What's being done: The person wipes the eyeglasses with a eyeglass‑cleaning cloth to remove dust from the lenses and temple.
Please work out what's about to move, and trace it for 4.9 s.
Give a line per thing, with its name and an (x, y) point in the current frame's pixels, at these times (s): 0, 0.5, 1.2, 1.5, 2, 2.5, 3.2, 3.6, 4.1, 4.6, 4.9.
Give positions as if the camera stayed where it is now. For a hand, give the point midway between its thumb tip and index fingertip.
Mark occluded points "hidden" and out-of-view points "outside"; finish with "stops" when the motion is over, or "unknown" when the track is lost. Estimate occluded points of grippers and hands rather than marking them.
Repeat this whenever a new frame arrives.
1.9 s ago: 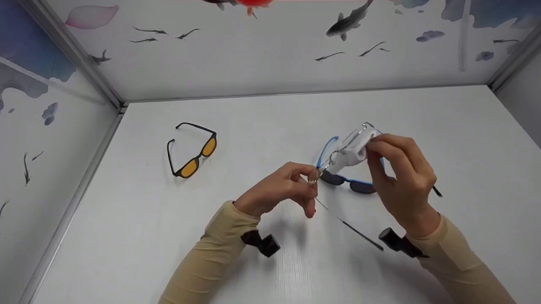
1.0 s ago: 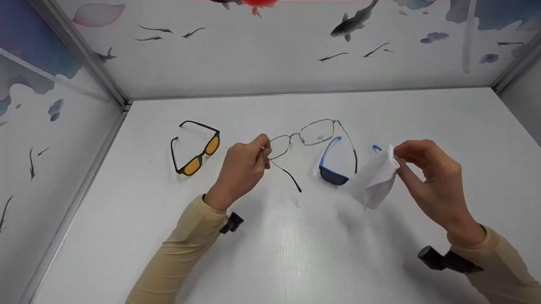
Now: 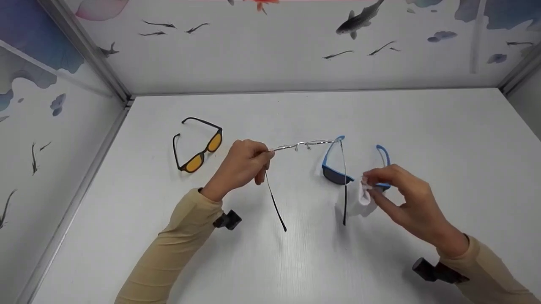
silver wire-frame eyeglasses: (302, 144) (309, 162) (302, 148) (291, 138) (284, 136) (295, 157) (303, 166) (292, 154) (297, 168) (304, 175) (301, 169)
white cleaning cloth: (361, 197) (348, 187) (345, 188) (349, 197) (347, 209) (338, 202) (334, 185) (335, 205) (330, 194) (337, 184) (334, 186)
left hand: (275, 163) (283, 176) (282, 168) (274, 161) (267, 161) (271, 180) (275, 185) (267, 175) (269, 184) (277, 195) (277, 189)
right hand: (370, 185) (358, 178) (357, 180) (365, 190) (362, 195) (356, 188) (353, 180) (354, 200) (348, 186) (353, 175) (354, 181)

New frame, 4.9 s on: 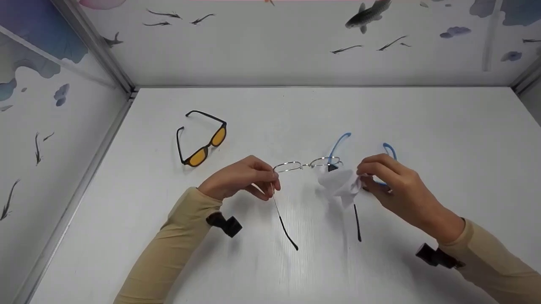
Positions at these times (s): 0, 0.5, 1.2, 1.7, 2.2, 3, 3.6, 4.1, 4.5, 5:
silver wire-frame eyeglasses: (306, 165) (302, 151) (308, 141) (315, 146) (323, 154) (319, 151) (319, 150) (305, 141) (298, 139) (308, 147)
white cleaning cloth: (340, 184) (342, 208) (312, 207) (302, 182) (302, 190) (304, 205) (307, 210) (319, 212) (310, 231) (303, 210)
left hand: (282, 185) (281, 175) (293, 171) (303, 173) (304, 178) (299, 176) (299, 175) (288, 166) (284, 163) (290, 171)
right hand: (361, 180) (361, 200) (320, 199) (311, 174) (309, 184) (317, 199) (314, 198) (334, 210) (332, 221) (315, 204)

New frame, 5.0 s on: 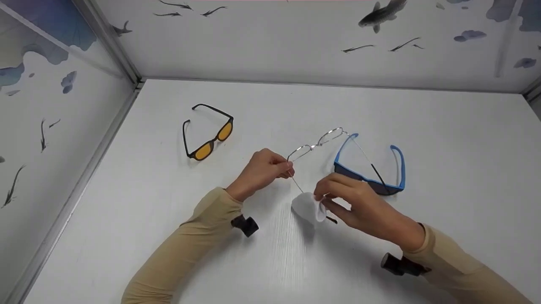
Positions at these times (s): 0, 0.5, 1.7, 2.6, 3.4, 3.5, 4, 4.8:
silver wire-frame eyeglasses: (315, 146) (333, 156) (282, 110) (276, 124) (264, 146) stops
white cleaning cloth: (309, 209) (302, 192) (347, 217) (352, 214) (354, 210) (355, 209) (365, 204) (391, 166)
blue-framed sunglasses: (365, 180) (365, 180) (365, 180) (365, 180) (365, 180) (365, 180) (365, 180) (339, 170)
left hand: (296, 169) (308, 177) (264, 138) (250, 129) (244, 142) (244, 143) (315, 150) (338, 168)
right hand: (322, 203) (312, 184) (366, 214) (372, 212) (377, 204) (376, 200) (389, 196) (408, 153)

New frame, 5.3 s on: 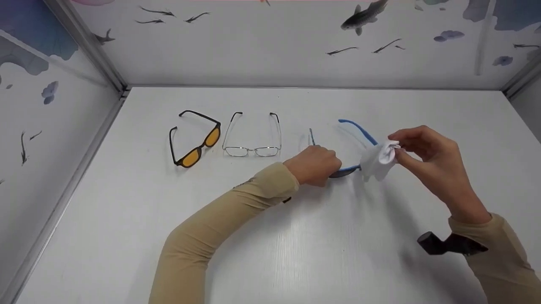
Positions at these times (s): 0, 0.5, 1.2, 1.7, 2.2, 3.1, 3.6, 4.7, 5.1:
white cleaning cloth: (379, 160) (382, 157) (332, 150) (345, 155) (340, 161) (344, 168) (355, 164) (375, 149) (357, 163)
blue-framed sunglasses: (330, 172) (351, 141) (333, 139) (341, 146) (338, 145) (355, 152) (359, 161) (361, 166) (352, 156)
left hand: (330, 174) (329, 168) (328, 171) (334, 180) (333, 181) (343, 188) (344, 197) (334, 202) (331, 195)
right hand: (395, 147) (391, 143) (335, 156) (350, 155) (346, 164) (348, 168) (358, 163) (380, 146) (365, 164)

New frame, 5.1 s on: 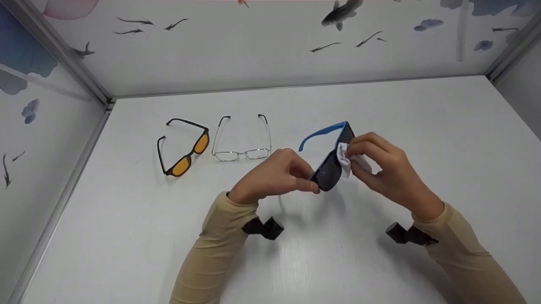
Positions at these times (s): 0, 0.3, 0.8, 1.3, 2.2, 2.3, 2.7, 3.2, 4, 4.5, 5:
white cleaning cloth: (346, 159) (360, 149) (360, 156) (341, 159) (344, 163) (353, 155) (343, 158) (356, 148) (333, 158) (337, 156) (332, 148)
blue-framed sunglasses: (336, 153) (344, 164) (339, 163) (336, 152) (333, 155) (337, 162) (338, 160) (330, 147) (338, 130) (341, 131) (349, 135)
left hand: (322, 193) (323, 201) (319, 201) (322, 192) (318, 195) (320, 200) (321, 199) (311, 175) (319, 158) (323, 165) (324, 166)
right hand: (354, 159) (363, 145) (363, 147) (349, 160) (354, 156) (359, 148) (352, 156) (365, 144) (350, 150) (347, 151) (335, 148)

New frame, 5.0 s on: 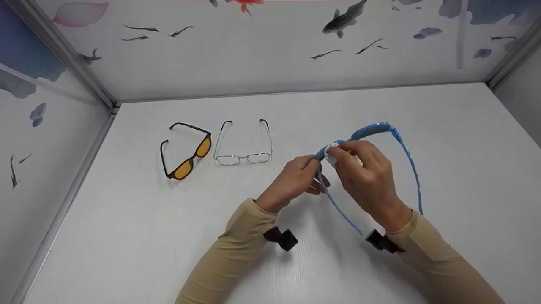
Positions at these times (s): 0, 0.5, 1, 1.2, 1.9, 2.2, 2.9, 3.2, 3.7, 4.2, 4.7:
white cleaning cloth: (331, 153) (320, 148) (317, 153) (316, 153) (309, 159) (321, 164) (313, 155) (320, 158) (316, 166) (336, 152) (331, 145)
blue-framed sunglasses: (348, 140) (340, 139) (336, 141) (339, 143) (335, 147) (336, 146) (346, 159) (334, 149) (336, 147) (321, 148) (325, 140)
left hand: (324, 170) (320, 170) (314, 167) (318, 171) (311, 174) (313, 178) (321, 181) (312, 175) (316, 175) (302, 175) (308, 169)
right hand: (335, 153) (324, 150) (322, 156) (322, 151) (316, 163) (323, 154) (321, 158) (325, 161) (324, 165) (344, 149) (339, 137)

